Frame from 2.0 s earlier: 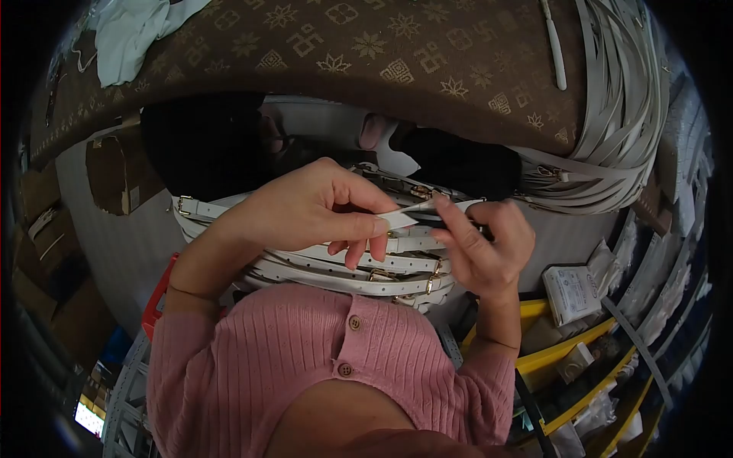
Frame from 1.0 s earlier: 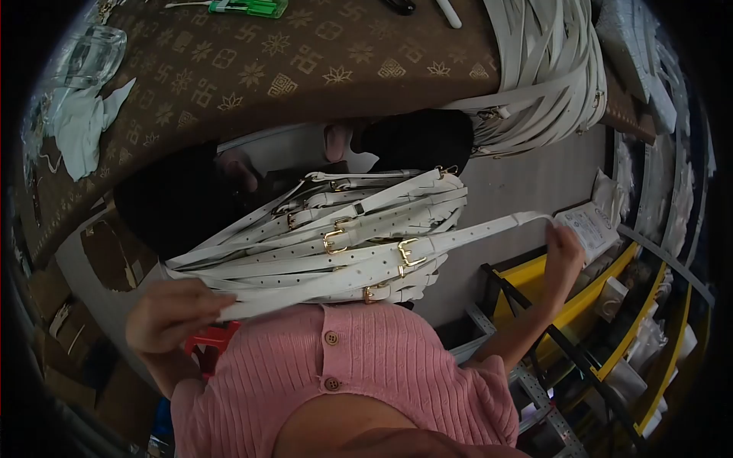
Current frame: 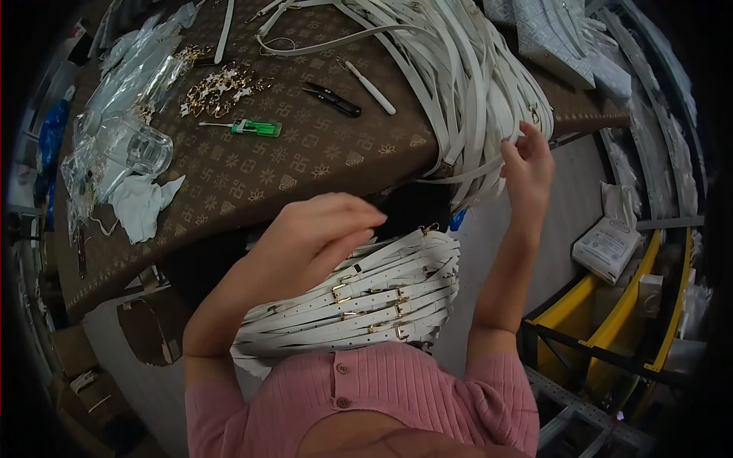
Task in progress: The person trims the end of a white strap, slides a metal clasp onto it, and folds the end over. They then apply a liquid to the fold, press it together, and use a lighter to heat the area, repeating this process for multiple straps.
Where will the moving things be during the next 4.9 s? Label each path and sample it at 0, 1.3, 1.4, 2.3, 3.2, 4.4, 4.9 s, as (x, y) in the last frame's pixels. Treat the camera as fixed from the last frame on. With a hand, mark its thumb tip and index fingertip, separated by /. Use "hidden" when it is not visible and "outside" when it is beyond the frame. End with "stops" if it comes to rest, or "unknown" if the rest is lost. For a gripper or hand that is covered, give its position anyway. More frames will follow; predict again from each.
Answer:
white strap with gold buckle: hidden (336, 220) (329, 214) (304, 242) (360, 197) (355, 240) (304, 209)
left hand: (368, 243)/(380, 219) (257, 297)/(259, 301) (259, 287)/(258, 297) (226, 305)/(232, 306) (360, 208)/(374, 195) (307, 282)/(318, 282) (301, 216)/(322, 230)
right hand: (505, 141)/(516, 130) (500, 95)/(489, 86) (491, 97)/(479, 84) (499, 88)/(489, 93) (319, 296)/(309, 298) (442, 177)/(406, 191) (372, 148)/(372, 146)

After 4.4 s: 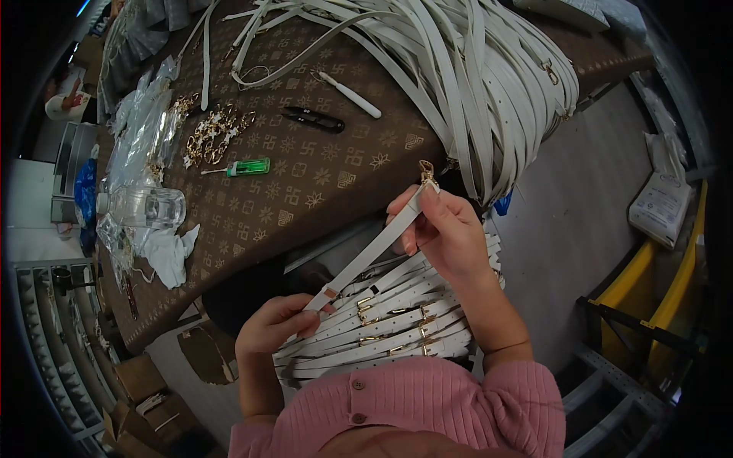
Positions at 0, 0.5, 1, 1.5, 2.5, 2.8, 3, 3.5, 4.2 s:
white strap with gold buckle: (349, 273) (294, 247) (269, 253) (275, 256) (283, 257) (279, 262) (280, 257) (287, 262) (366, 278)
black thread snips: (315, 119) (315, 119) (306, 126) (312, 249) (317, 260) (332, 141) (315, 115) stops
left hand: (315, 315)/(328, 313) (291, 257)/(316, 265) (265, 267)/(283, 246) (270, 268)/(289, 254) (278, 271)/(297, 263) (275, 271)/(292, 249) (279, 271)/(287, 246) (289, 275)/(279, 242) (288, 344)/(296, 309)
right hand: (433, 187)/(393, 211) (344, 172)/(347, 167) (310, 129)/(317, 129) (305, 267)/(286, 237) (319, 262)/(299, 241) (322, 164)/(320, 139) (301, 214)/(296, 198) (304, 245)/(294, 238) (525, 162)/(504, 152)

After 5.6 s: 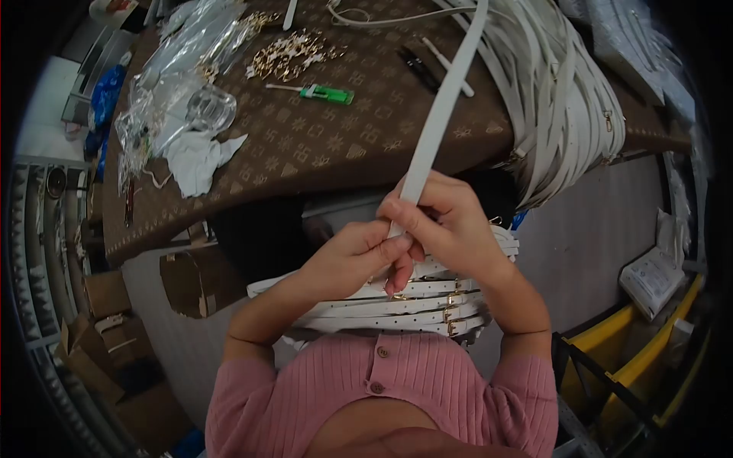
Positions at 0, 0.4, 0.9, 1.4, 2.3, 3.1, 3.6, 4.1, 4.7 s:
white strap with gold buckle: (438, 120) (431, 162) (367, 180) (368, 211) (381, 208) (382, 214) (382, 214) (382, 214) (377, 193)
left hand: (405, 240)/(415, 259) (352, 254)/(366, 265) (229, 305)/(236, 320) (270, 189)/(287, 171) (360, 228)/(367, 208) (363, 223)/(369, 219) (357, 223)/(369, 250) unknown
right hand: (395, 209)/(393, 214) (396, 178)/(393, 186) (499, 61)/(484, 60) (337, 249)/(335, 241) (428, 161)/(408, 167) (427, 176)/(414, 174) (445, 167)/(421, 181) (426, 178)/(419, 186) (416, 160)/(417, 147)

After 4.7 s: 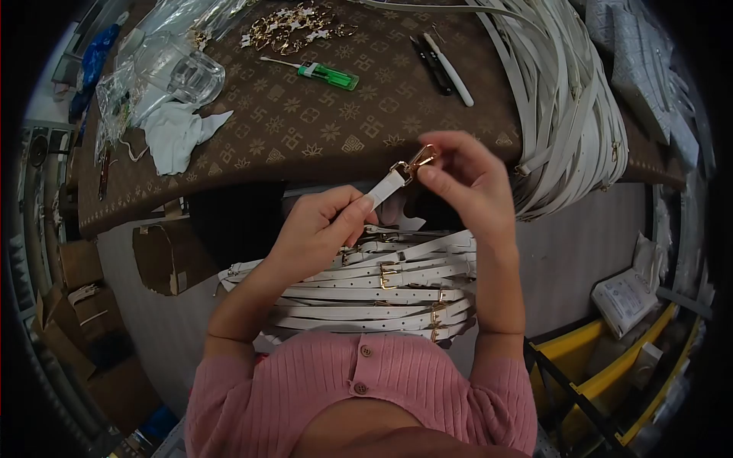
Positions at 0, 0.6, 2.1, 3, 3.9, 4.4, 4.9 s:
white strap with gold buckle: (374, 198) (344, 217) (343, 236) (348, 239) (341, 234) stops
black thread snips: (434, 66) (418, 50) (370, 221) hidden (361, 222) stops
left hand: (366, 205)/(367, 224) (333, 219)/(361, 220) (335, 238)/(335, 258) (334, 246)/(355, 247) (333, 236)/(337, 258) (330, 236)/(325, 261) (331, 237)/(328, 260)
right hand: (424, 168)/(426, 152) (430, 63)/(440, 67) (385, 233)/(364, 205) unknown

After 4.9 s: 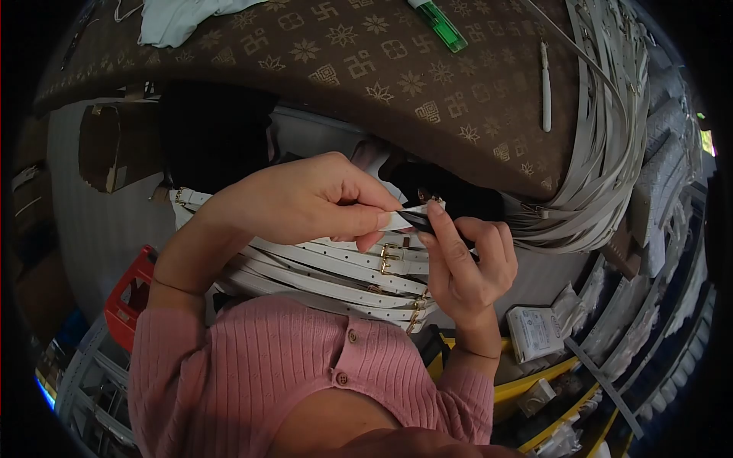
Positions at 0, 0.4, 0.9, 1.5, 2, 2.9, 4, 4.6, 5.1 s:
white strap with gold buckle: (394, 222) (403, 144) (317, 69) (343, 66) (331, 67) (355, 96) (375, 111) (367, 114) (361, 107)
black thread snips: (435, 228) (526, 100) (535, 90) stops
green lighter: (439, 24) (439, 24) (438, 21) (473, 61) (420, 81) (366, 100) (440, 108) (442, 111) (370, 119)
left hand: (384, 225)/(366, 248) (387, 145)/(395, 173) (314, 95)/(352, 45) (353, 79)/(365, 42) (336, 82)/(349, 38) (352, 125)/(370, 66) (354, 132)/(369, 127) (351, 124)/(366, 120) (355, 124)/(360, 102)
right hand: (426, 235)/(437, 204) (526, 114)/(543, 92) (450, 18)/(456, 19) (515, 33)/(517, 38) (423, 92)/(425, 73) (410, 87)/(366, 132) (425, 99)/(418, 103) (468, 105)/(423, 125) (419, 99)/(376, 147)

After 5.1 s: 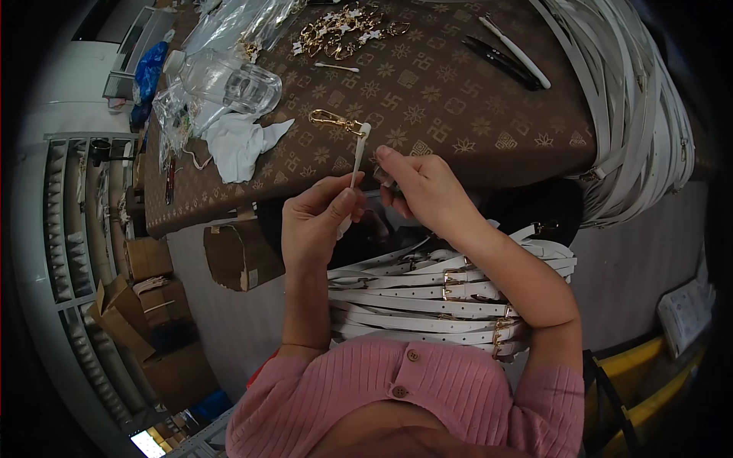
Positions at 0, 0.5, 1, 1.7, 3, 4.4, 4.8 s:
white strap with gold buckle: (354, 177) (355, 178) (351, 177) (401, 149) (377, 158) stops
green lighter: (386, 179) (385, 184) (421, 87) (431, 78) stops
white applicator pen: (517, 53) (517, 53) (517, 53) (502, 32) (441, 112) stops
left hand: (351, 190)/(356, 174) (351, 190)/(359, 176) (340, 183)/(359, 176) (387, 155)/(397, 144) (371, 186)/(369, 171) stops
right hand: (382, 151)/(387, 198) (383, 149)/(384, 202) (434, 102)/(434, 77) (509, 33)/(508, 21) (414, 123)/(417, 125) (412, 129)/(414, 129) (411, 134)/(412, 132)

